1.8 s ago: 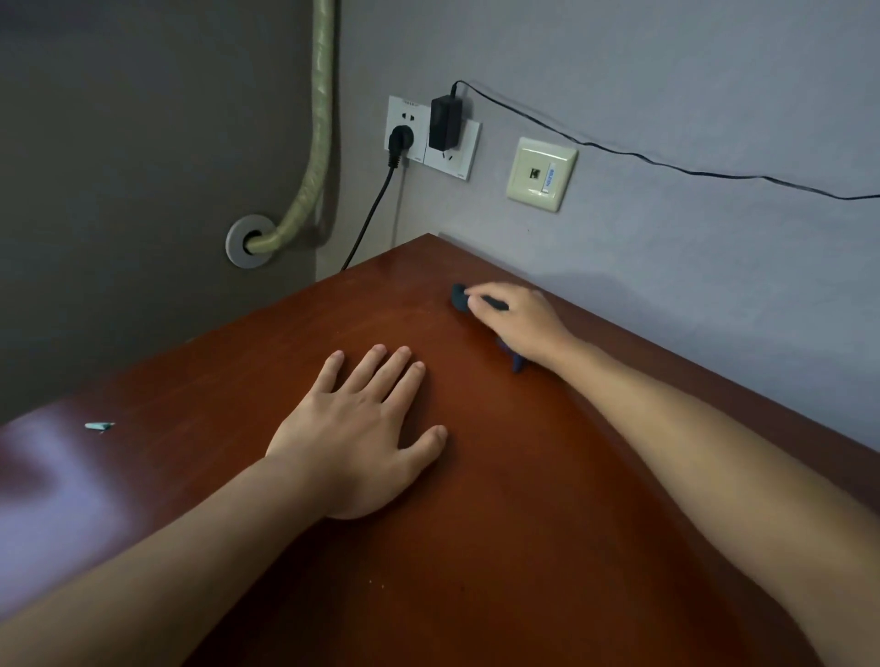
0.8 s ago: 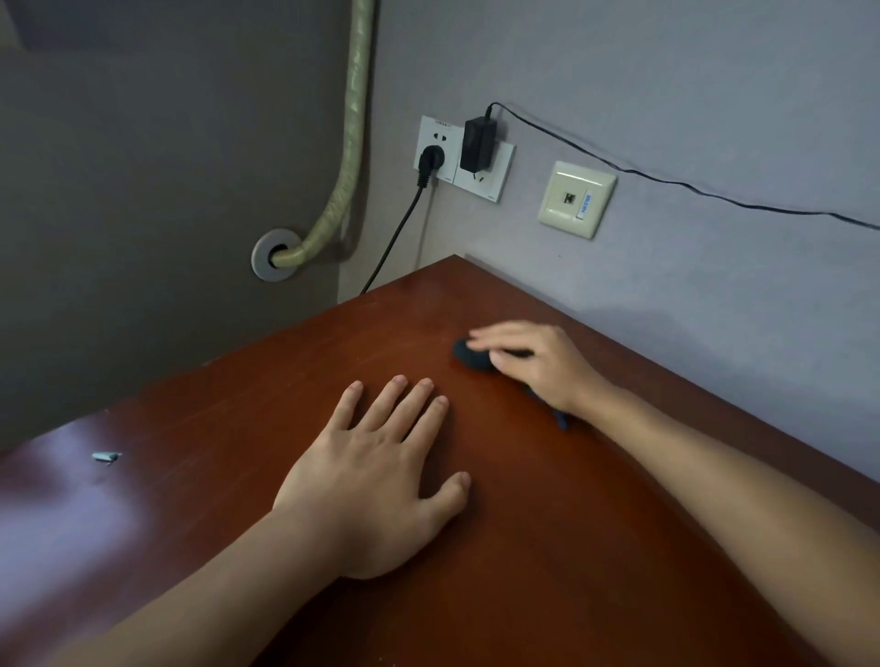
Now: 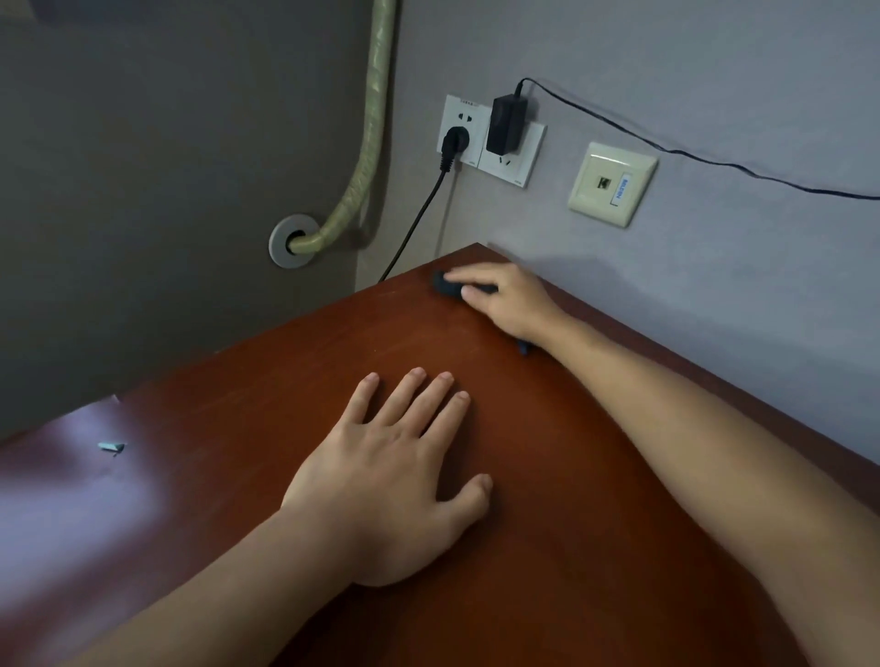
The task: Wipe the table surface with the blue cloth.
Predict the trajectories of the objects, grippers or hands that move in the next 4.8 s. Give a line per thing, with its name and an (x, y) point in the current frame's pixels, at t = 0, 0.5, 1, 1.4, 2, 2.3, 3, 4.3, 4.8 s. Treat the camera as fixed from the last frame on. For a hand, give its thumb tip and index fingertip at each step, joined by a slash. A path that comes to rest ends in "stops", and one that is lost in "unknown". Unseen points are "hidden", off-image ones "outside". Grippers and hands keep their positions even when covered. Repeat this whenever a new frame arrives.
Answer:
blue cloth: (461, 287) (447, 286) (457, 384) (400, 292) (417, 448) (358, 308) (468, 502) (298, 523) (257, 443)
left hand: (498, 475)/(476, 375) (501, 472)/(478, 374) (469, 455)/(468, 428) (465, 457)/(479, 412) (366, 618)/(399, 530) (397, 651)/(401, 495) outside outside outside
right hand: (464, 288)/(446, 274) (448, 284)/(437, 271) (466, 388)/(441, 365) (402, 288)/(385, 276) (431, 453)/(397, 428) (363, 307)/(342, 293) (482, 515)/(450, 472) (276, 523)/(285, 475) (253, 450)/(262, 406)

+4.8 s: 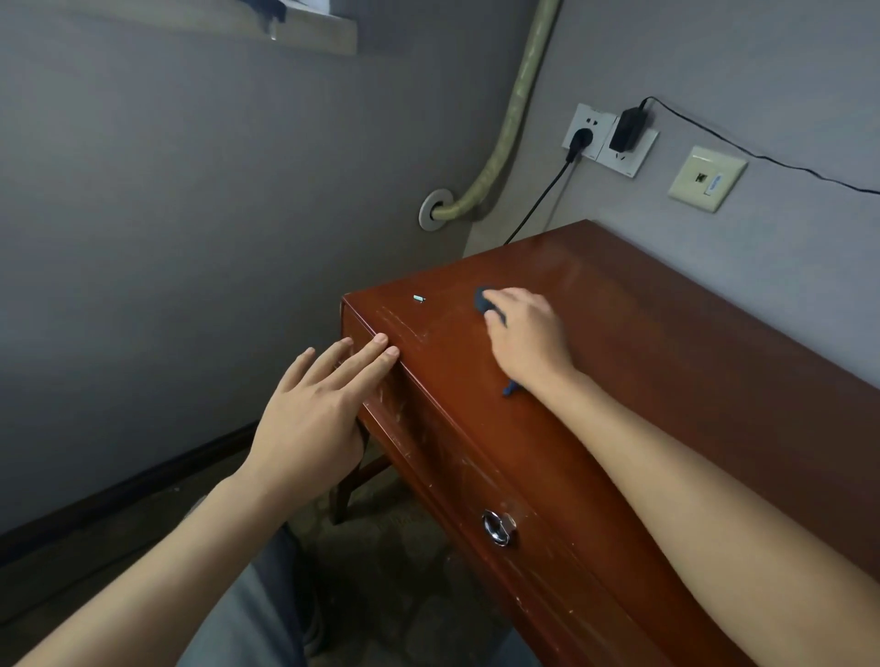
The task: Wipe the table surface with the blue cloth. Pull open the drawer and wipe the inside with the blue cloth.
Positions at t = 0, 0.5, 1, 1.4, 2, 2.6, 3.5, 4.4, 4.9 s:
blue cloth: (490, 308) (492, 287) (463, 273) (385, 311) (534, 257) (492, 306) (509, 278) (561, 363) (672, 494)
left hand: (340, 420)/(392, 346) (344, 419)/(393, 346) (372, 399)/(389, 367) (339, 310)/(348, 281) (456, 316)/(405, 275) (489, 269)/(486, 263) (505, 295)/(493, 262) (501, 364)/(480, 307) (501, 368)/(479, 311)
right hand: (493, 309)/(490, 290) (501, 285)/(499, 273) (474, 274)/(468, 257) (400, 312)/(383, 293) (534, 254)/(529, 239) (508, 308)/(493, 289) (516, 286)/(510, 264) (570, 374)/(571, 340) (679, 508)/(684, 471)

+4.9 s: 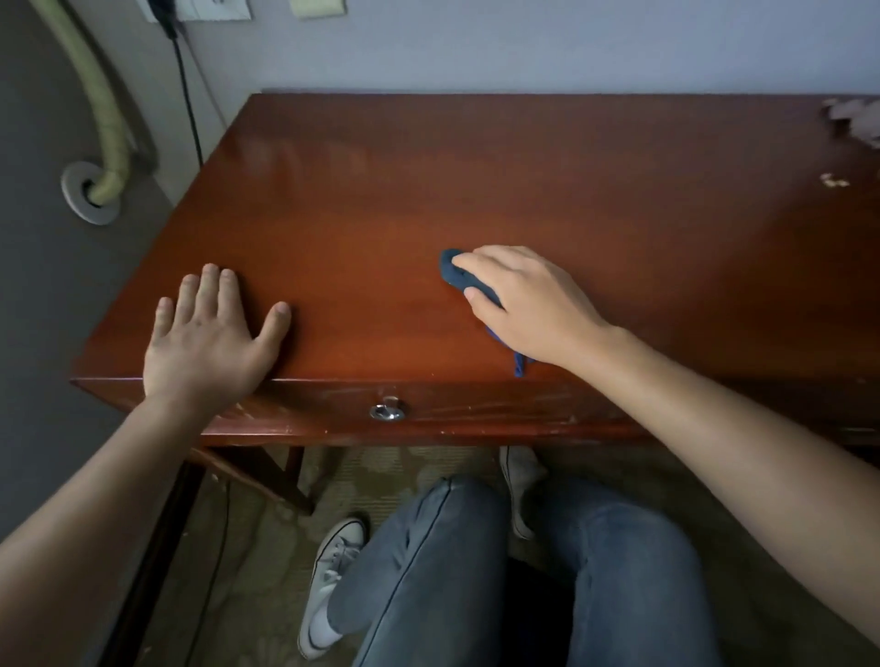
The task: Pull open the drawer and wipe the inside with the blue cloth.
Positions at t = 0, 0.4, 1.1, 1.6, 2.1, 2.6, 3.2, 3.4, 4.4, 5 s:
blue cloth: (467, 281) (586, 361) (533, 439) (580, 437) (593, 438) (617, 440) (642, 414) (624, 436) (639, 431) (650, 432)
left hand: (284, 302)/(223, 268) (294, 319)/(286, 280) (462, 361)/(467, 306) (465, 359)/(468, 304) (519, 350)/(532, 298) (521, 349)/(533, 296) (525, 354)/(534, 296) (526, 351)/(534, 296) (525, 349)/(532, 298) (398, 357)/(409, 296)
right hand: (476, 286)/(464, 258) (603, 362)/(600, 329) (526, 454)/(533, 436) (583, 441)/(592, 435) (593, 452)/(602, 439) (616, 455)/(627, 445) (648, 423)/(654, 412) (624, 439)/(632, 430) (634, 432)/(646, 425) (656, 421)/(671, 418)

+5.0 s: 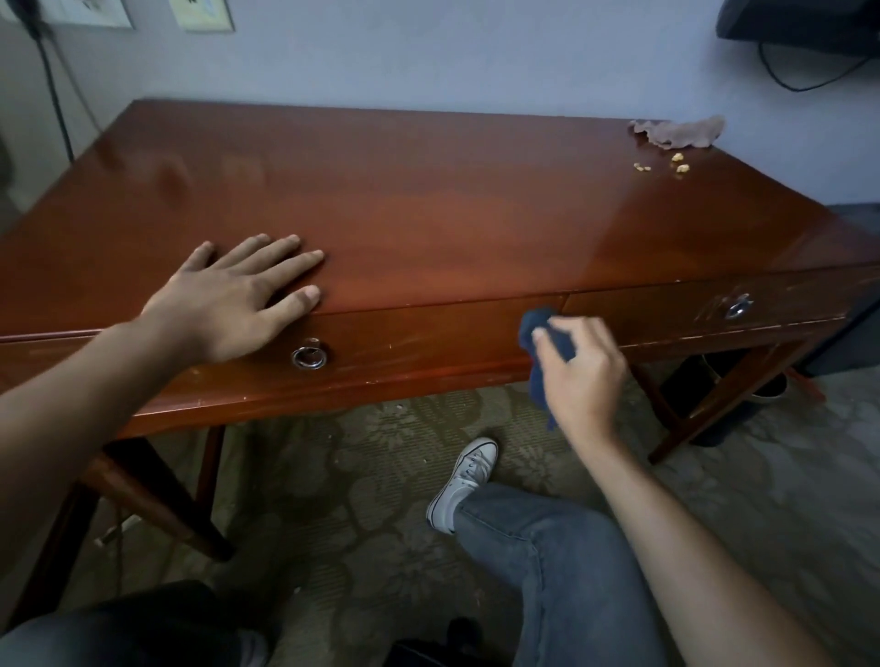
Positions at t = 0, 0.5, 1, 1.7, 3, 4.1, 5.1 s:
blue cloth: (542, 344) (472, 375) (488, 370) (352, 390) (196, 417) (192, 418) (388, 384)
left hand: (313, 283)/(319, 243) (318, 283)/(320, 241) (317, 283)/(317, 242) (164, 278)/(183, 251) (124, 293)/(158, 252) (136, 292)/(153, 249) (143, 291)/(155, 252)
right hand: (544, 333)/(555, 328) (470, 371)/(480, 376) (486, 374)/(494, 365) (365, 408)/(360, 389) (212, 418)/(211, 424) (215, 417)/(208, 423) (393, 390)/(406, 392)

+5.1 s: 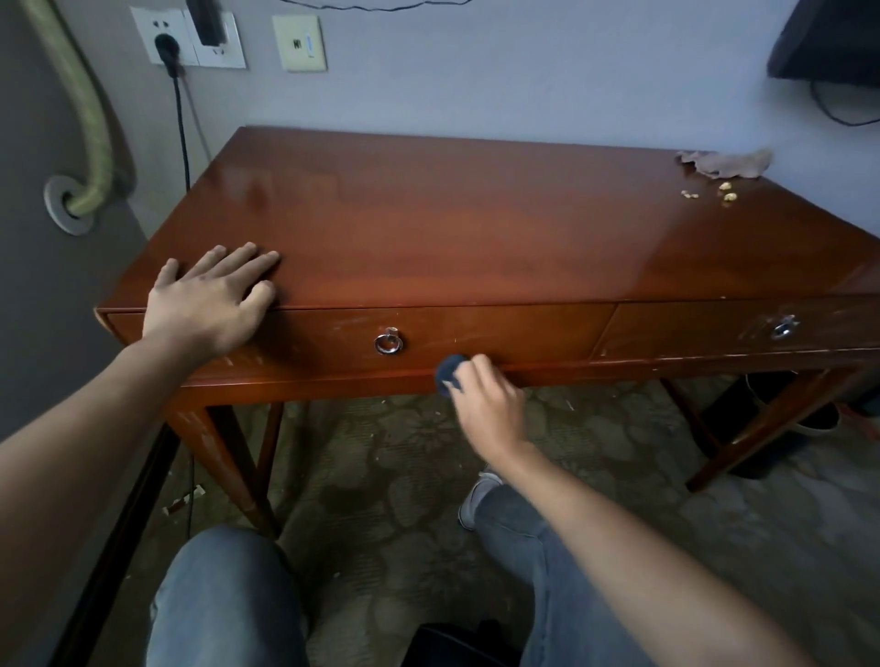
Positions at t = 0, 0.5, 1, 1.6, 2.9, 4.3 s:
blue cloth: (450, 374) (452, 368) (469, 359) (421, 326) (354, 361) (299, 329)
left hand: (269, 278)/(272, 248) (268, 277)/(273, 248) (267, 277)/(272, 247) (269, 278)/(273, 247) (269, 278)/(271, 249) (170, 319)/(174, 268)
right hand: (454, 380)/(465, 382) (452, 365)/(464, 365) (468, 355)/(483, 351) (430, 322)/(434, 323) (356, 340)/(369, 351) (304, 332)/(311, 341)

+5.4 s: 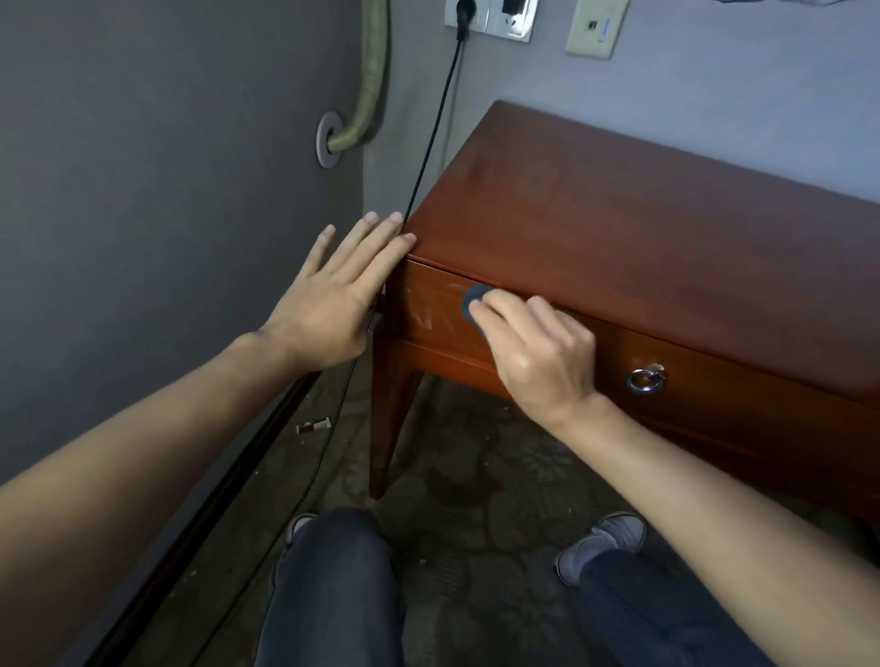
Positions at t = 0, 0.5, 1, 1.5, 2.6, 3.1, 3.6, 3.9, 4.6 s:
blue cloth: (476, 301) (427, 287) (426, 277) (562, 368) (763, 330) (765, 330) (770, 332) (770, 334) (802, 404)
wooden drawer with ring pull: (646, 378) (646, 378) (646, 378) (646, 378) (646, 378) (657, 378) (655, 379) (643, 379) (663, 466)
left hand: (356, 325)/(400, 229) (361, 325)/(400, 232) (311, 288)/(399, 231) (435, 336)/(447, 265) (679, 381)/(641, 363) (662, 367)/(660, 378) (649, 386)/(659, 365) (662, 417)/(657, 385) (721, 445)/(660, 437)
right hand: (488, 309)/(481, 302) (440, 295)/(433, 291) (428, 296)/(414, 284) (570, 378)/(540, 367) (783, 325)/(777, 311) (789, 324)/(780, 314) (790, 330)/(783, 318) (790, 334)/(782, 320) (804, 374)/(782, 337)

